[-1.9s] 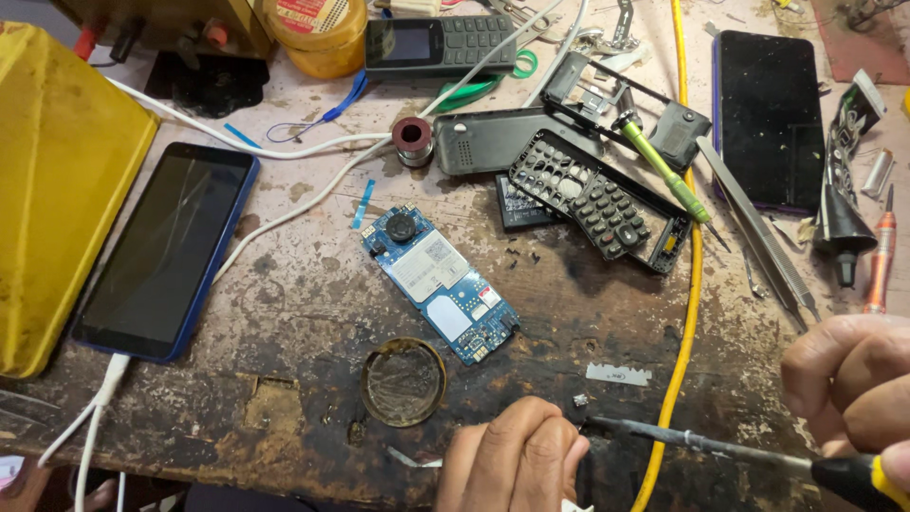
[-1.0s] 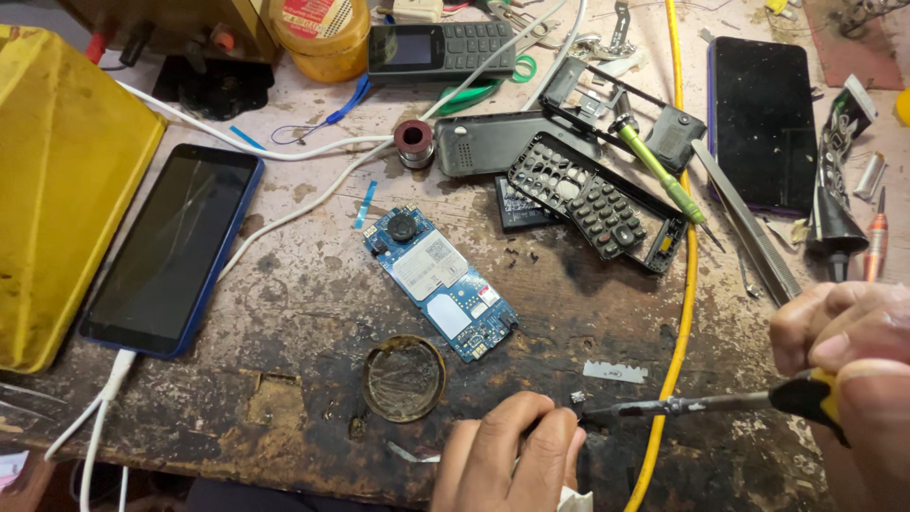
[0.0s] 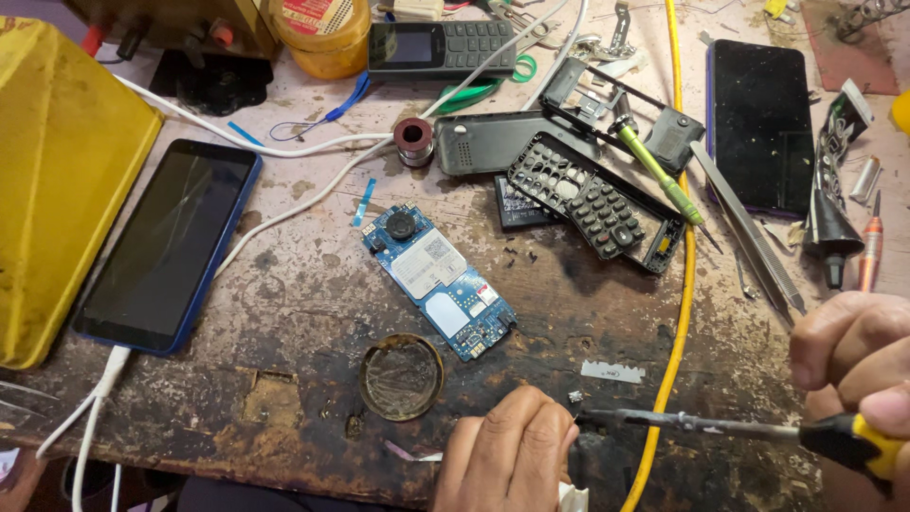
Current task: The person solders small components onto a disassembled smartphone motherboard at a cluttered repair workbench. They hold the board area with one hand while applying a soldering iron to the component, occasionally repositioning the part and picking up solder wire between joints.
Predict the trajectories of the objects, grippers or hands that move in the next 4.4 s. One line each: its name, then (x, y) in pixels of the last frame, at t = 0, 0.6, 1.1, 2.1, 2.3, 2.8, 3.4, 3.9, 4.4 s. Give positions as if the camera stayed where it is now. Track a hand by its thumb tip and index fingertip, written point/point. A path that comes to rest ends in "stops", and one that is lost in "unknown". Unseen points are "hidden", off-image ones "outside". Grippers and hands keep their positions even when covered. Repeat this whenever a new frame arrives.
yellow-handled soldering iron: (828, 437) (852, 420) (858, 430) (825, 462) (827, 463) (837, 459) (836, 463) (839, 455) (848, 341)
white plastic piece with pegs: (573, 499) (576, 501) (581, 503) (588, 506) (590, 505) (587, 507) (586, 505) (584, 505) (569, 500)
left hand: (569, 434)/(563, 417) (564, 435)/(565, 434) (568, 445)/(563, 441) (577, 444)/(569, 445) (576, 450)/(568, 448) (573, 443)/(567, 449) (578, 444)/(567, 439) (574, 443)/(568, 444) (563, 439)/(562, 435)
right hand: (804, 381)/(853, 415) (823, 356)/(867, 403) (803, 366)/(855, 416) (794, 424)/(857, 448) (798, 420)/(860, 445) (793, 384)/(855, 441) (794, 398)/(865, 446) (797, 382)/(856, 439) (795, 393)/(799, 367)

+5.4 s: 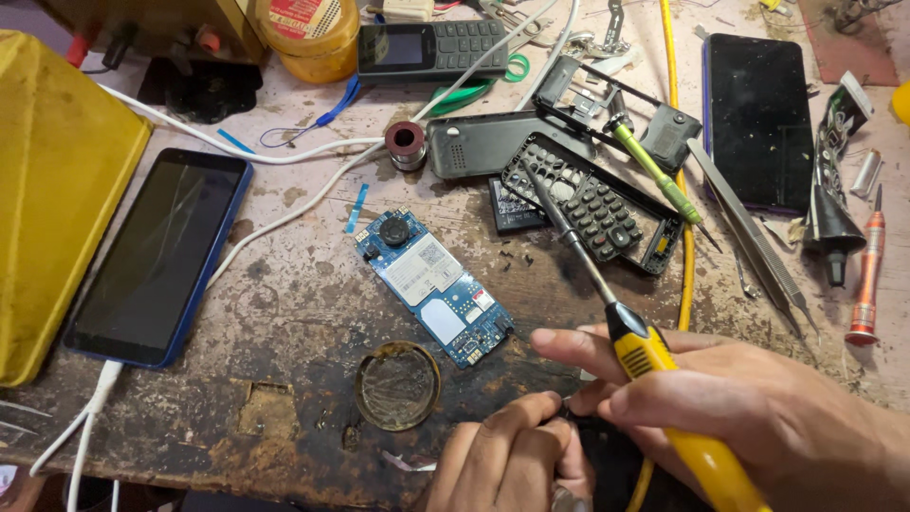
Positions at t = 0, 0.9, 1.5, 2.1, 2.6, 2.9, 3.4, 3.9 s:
yellow-handled soldering iron: (627, 327) (625, 316) (644, 320) (640, 318) (634, 318) (626, 315) (631, 310) (617, 310)
left hand: (561, 429)/(556, 431) (555, 440)/(555, 446) (564, 449)/(564, 452) (564, 439)/(562, 439) (565, 442)/(561, 439) (552, 445)/(554, 439) (556, 446)/(549, 432) (552, 435)/(543, 418)
right hand: (629, 418)/(603, 408) (642, 454)/(612, 423) (635, 434)/(668, 457) (643, 444)/(654, 449) (631, 440)/(628, 410) (627, 427)/(606, 441) (620, 440)/(601, 409) (624, 458)/(599, 395)

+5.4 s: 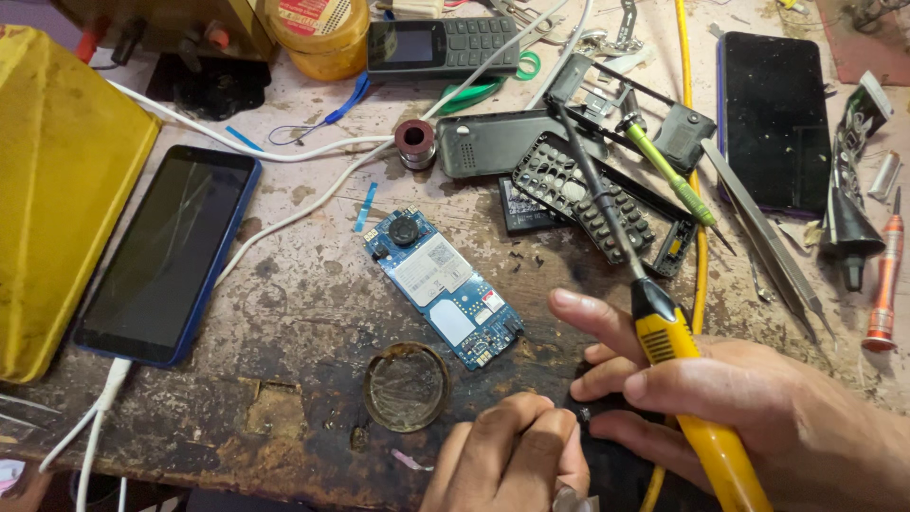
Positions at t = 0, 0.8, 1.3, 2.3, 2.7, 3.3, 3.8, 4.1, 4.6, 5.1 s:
yellow-handled soldering iron: (651, 300) (641, 309) (642, 302) outside outside outside stops
tiny metal charging connector: (584, 412) hidden hidden (598, 362) stops
white plastic piece with pegs: (573, 501) (573, 504) (564, 502) (545, 497) (535, 484) (532, 484) (536, 477) (544, 474) (567, 456) (572, 466)
left hand: (567, 442)/(558, 421) (565, 440)/(558, 414) (555, 435)/(547, 419) (537, 415)/(533, 401) (530, 406)/(527, 391) (530, 403)/(528, 391) (528, 397)/(528, 388) (539, 402)/(539, 399) (565, 403)/(557, 394) (563, 402)/(559, 396)
right hand: (630, 429)/(613, 416) (636, 449)/(595, 405) (621, 426)/(598, 401) (704, 292)/(700, 269) (852, 102)/(846, 90) (868, 61)/(840, 74) (628, 363)/(623, 343) (646, 373)/(660, 350) (633, 417)/(611, 372) (645, 419)/(638, 394)

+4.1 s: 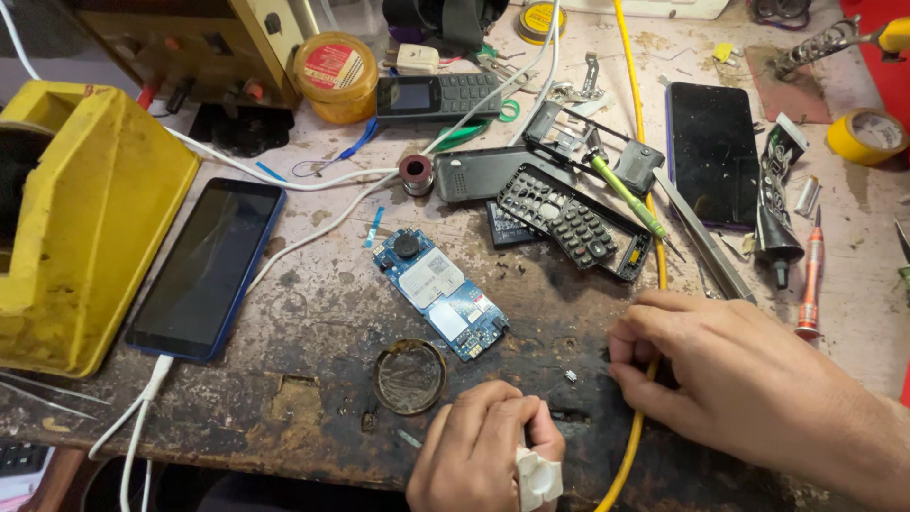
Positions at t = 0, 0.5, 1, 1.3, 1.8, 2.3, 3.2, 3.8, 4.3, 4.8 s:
half razor blade: hidden hidden hidden (586, 398) (581, 400) (574, 400) hidden hidden (576, 399) (581, 355)
white plastic piece with pegs: (537, 478) (558, 460) (563, 469) (564, 474) (565, 479) (587, 482) (591, 487) (587, 485) (578, 485) (563, 487)
left hand: (531, 410)/(531, 406) (555, 411)/(548, 401) (553, 409)/(549, 402) (558, 411)/(551, 398) (557, 413)/(551, 398) (549, 427)/(548, 401) (554, 435)/(548, 410) (558, 440)/(553, 407) (560, 431)/(554, 406) (555, 424)/(549, 412)
right hand: (631, 382)/(642, 361) (619, 421)/(597, 381) (631, 425)/(624, 403) (619, 429)/(611, 400) (607, 433)/(599, 405) (602, 433)/(601, 411) (610, 439)/(612, 420) (609, 446)/(606, 417) (603, 441)/(607, 415) (618, 434)/(620, 414)

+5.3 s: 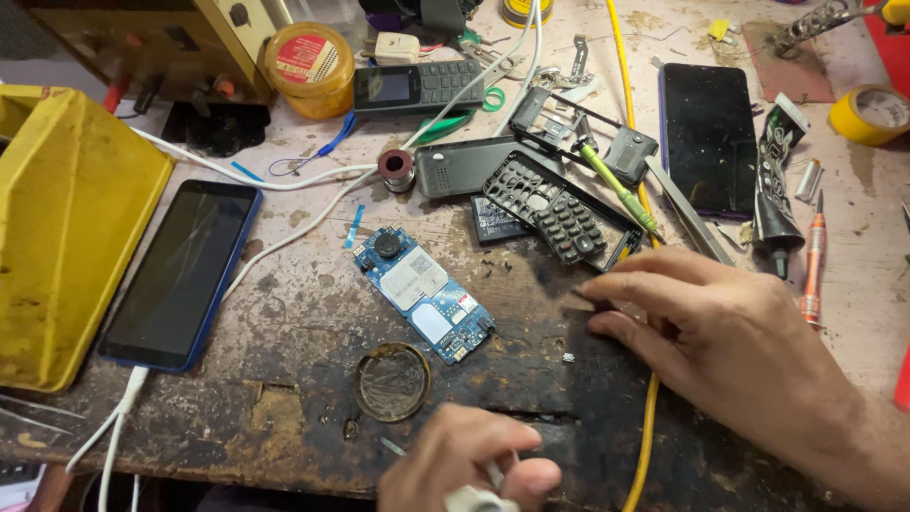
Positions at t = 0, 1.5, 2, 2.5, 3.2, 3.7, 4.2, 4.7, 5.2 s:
tiny metal charging connector: (567, 357) hidden hidden (582, 391) hidden hidden hidden (572, 402) (563, 400)
white plastic piece with pegs: (481, 499) (315, 262) stops
left hand: (557, 453)/(522, 425) (498, 417)/(436, 359) (546, 421)/(485, 359) (578, 418)/(566, 388) (555, 405)/(548, 396) (564, 414)/(552, 412) (572, 441)/(556, 356) (565, 416)/(562, 407) (542, 407)/(540, 393)
right hand: (612, 326)/(602, 295) (605, 366)/(561, 345) (597, 357)/(593, 345) (610, 382)/(596, 382) (603, 401)/(583, 359) (598, 401)/(591, 389) (603, 403)/(593, 387) (601, 409)/(593, 392) (613, 346)/(606, 332)

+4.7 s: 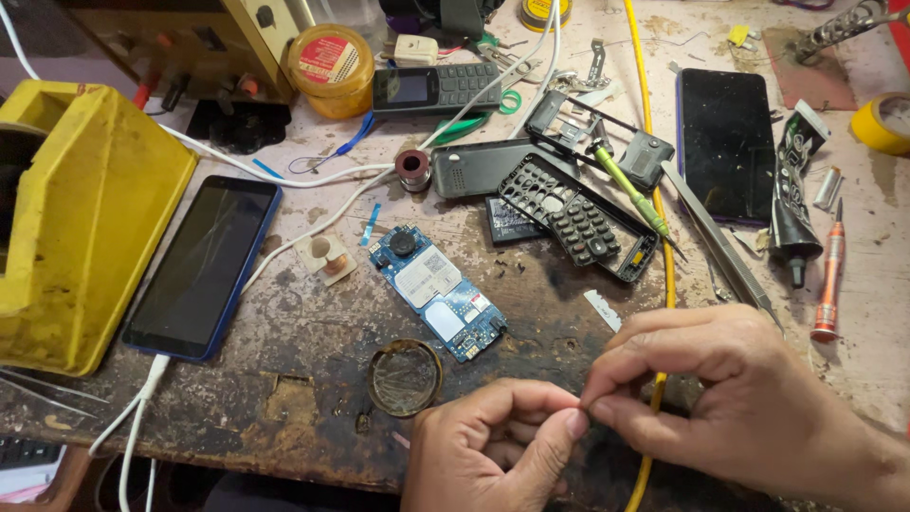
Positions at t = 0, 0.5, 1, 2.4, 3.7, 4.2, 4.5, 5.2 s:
tiny metal charging connector: (582, 405) (572, 403) (563, 400) stops
left hand: (574, 419)/(571, 410) (550, 410)/(549, 395) (559, 417)/(556, 405) (577, 431)/(563, 395) (561, 417)/(555, 399) (562, 417)/(555, 399) (557, 408)/(553, 390) (549, 404)/(552, 399)
right hand: (610, 413)/(603, 395) (623, 351)/(617, 337) (589, 418)/(575, 386) (597, 406)/(599, 380) (600, 402)/(604, 379) (613, 389)/(616, 371) (609, 394)/(611, 372) (608, 361)/(598, 321)

